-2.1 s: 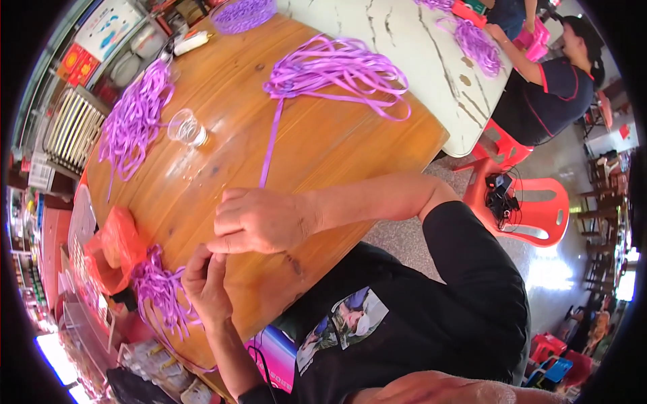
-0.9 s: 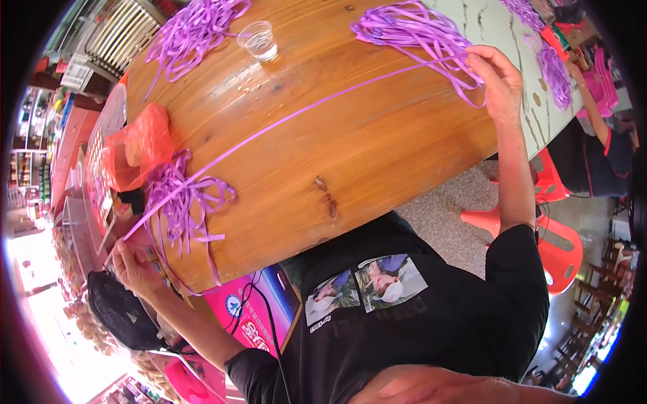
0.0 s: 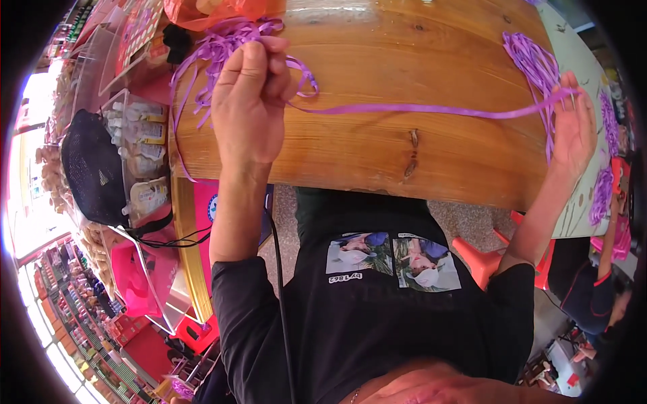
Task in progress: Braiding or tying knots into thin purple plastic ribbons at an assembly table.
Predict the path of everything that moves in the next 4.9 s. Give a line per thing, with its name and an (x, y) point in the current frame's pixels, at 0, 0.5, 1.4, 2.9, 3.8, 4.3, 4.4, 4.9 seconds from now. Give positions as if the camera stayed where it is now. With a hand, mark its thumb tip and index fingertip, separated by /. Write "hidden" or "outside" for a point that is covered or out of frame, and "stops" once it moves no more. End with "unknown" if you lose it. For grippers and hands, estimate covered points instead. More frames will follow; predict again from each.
purple ribbon with clasp: (414, 108) (396, 118) (401, 111) (407, 112) (408, 106) (412, 83) (409, 85) (405, 85)
left hand: (249, 44)/(280, 42) (348, 109)/(356, 105) (391, 124)/(388, 113) (408, 126)/(405, 113) (408, 117)/(412, 109) (407, 91)/(408, 94) (402, 93)/(407, 94) (404, 97)/(404, 96)
right hand: (581, 98)/(578, 82) (441, 96)/(430, 59) (411, 112)/(405, 95) (418, 120)/(410, 92) (418, 113)/(414, 88) (431, 108)/(408, 86) (425, 121)/(409, 95) (414, 99)/(408, 70)

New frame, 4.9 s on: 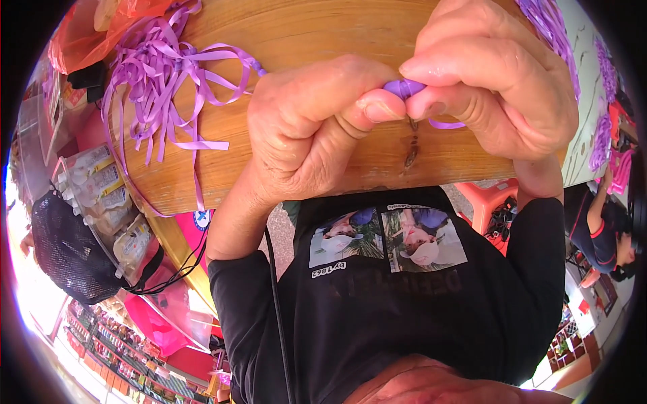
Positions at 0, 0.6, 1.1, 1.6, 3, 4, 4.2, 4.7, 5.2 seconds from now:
purple ribbon with clasp: (406, 89) (422, 89) (401, 55) (389, 43) (411, 73) (410, 88) (402, 92) (420, 89) (395, 77)
left hand: (406, 107)/(400, 94) (428, 108)/(426, 108) (378, 50)/(400, 85) (376, 51)/(387, 51) (354, 49)/(349, 35) (381, 81)/(371, 66) (389, 87)/(378, 71) (386, 87)/(377, 68) (394, 106)/(379, 70)
right hand: (425, 118)/(419, 76) (419, 98)/(420, 61) (420, 82)/(392, 36) (418, 64)/(395, 7) (389, 42)/(376, 3) (398, 72)/(396, 39) (406, 78)/(402, 43) (426, 86)/(408, 41) (389, 109)/(373, 60)

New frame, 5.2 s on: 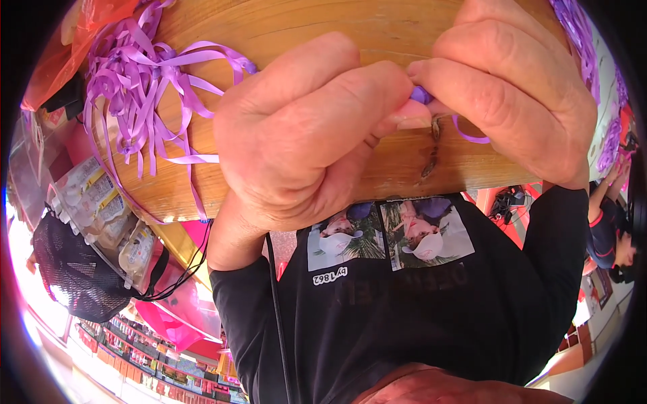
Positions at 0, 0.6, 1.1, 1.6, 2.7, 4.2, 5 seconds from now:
purple ribbon with clasp: (422, 96) (409, 92) (447, 60) (543, 70) hidden hidden hidden
bundle of purple ribbon loops: (578, 35) (578, 35) (578, 35) (578, 35) (604, 74) (604, 176) (586, 121)
left hand: (414, 122)/(400, 80) (416, 127)/(401, 87) (368, 30)/(397, 40) (310, 23)/outside (366, 56)/(366, 54) (361, 38)/(364, 35) (390, 58)/(397, 39)
right hand: (417, 144)/(401, 82) (386, 126)/(371, 74) (462, 57)/(429, 35) unknown

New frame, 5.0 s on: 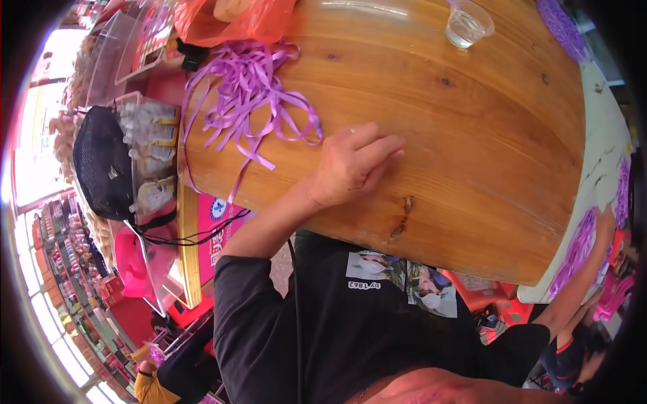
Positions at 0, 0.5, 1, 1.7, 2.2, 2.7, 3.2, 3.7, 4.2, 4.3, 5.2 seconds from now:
purple ribbon with clasp: hidden hidden hidden (315, 177) (370, 69) (422, 116) (411, 110) (410, 113) (418, 99) stops
left hand: (392, 155)/(398, 143) (240, 78)/(236, 79) (252, 63)/(249, 55) (334, 130)/(340, 114) (279, 65)/(282, 51) (410, 119)/(412, 96) (408, 113)/(409, 108) (398, 112)/(396, 105) (403, 105)/(404, 101) (408, 109)/(408, 102) (408, 106)/(410, 99)
right hand: (601, 208)/(609, 200) (542, 137)/(541, 120) (493, 190)/(493, 177) (387, 114)/(378, 57) (489, 111)/(476, 96) (434, 116)/(422, 101) (431, 121)/(425, 109) (431, 124)/(426, 114) (424, 121)/(414, 100) (426, 119)/(416, 103) (424, 120)/(413, 108)

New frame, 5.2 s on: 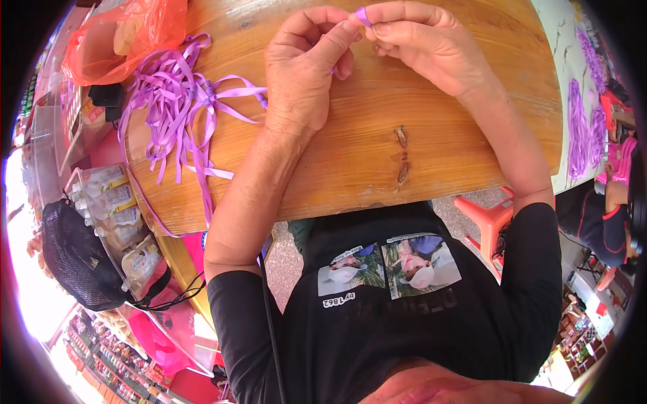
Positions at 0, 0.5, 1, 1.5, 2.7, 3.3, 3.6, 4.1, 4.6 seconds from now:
purple ribbon with clasp: (362, 16) (361, 22) (354, 25) hidden (364, 33) (361, 24) (357, 29) (376, 37) (373, 36)
left hand: (352, 23)/(352, 16) (369, 34)/(362, 23) (351, 29)/(355, 27) (340, 55)/(341, 51) (360, 45)/(359, 32) (345, 37)/(356, 29) (349, 37)/(354, 31) (370, 46)/(370, 36) (365, 47)/(360, 36)
right hand: (378, 32)/(360, 25) (389, 31)/(377, 17) (376, 32)/(368, 21) (375, 60)/(380, 53) (379, 34)/(374, 33) (385, 26)/(385, 22) (389, 33)/(386, 21) (396, 30)/(407, 33) (392, 29)/(399, 23)

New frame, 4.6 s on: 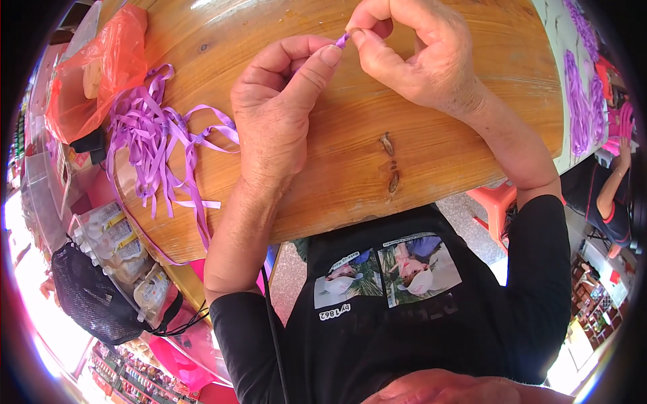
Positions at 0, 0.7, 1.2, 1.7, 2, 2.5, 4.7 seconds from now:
purple ribbon with clasp: (342, 40) (310, 58) (290, 71) (322, 36) (373, 22) (401, 48) (429, 18)
left hand: (335, 55)/(328, 41) (323, 51)/(331, 42) (327, 53)/(322, 55) (303, 44)/(301, 40) (323, 38)/(330, 31) unknown
right hand: (364, 28)/(370, 20) (353, 24)/(329, 19) (360, 14)/(349, 9) (356, 25)/(349, 13) (328, 100)/(275, 43) (502, 88)/(464, 75) (489, 31)/outside

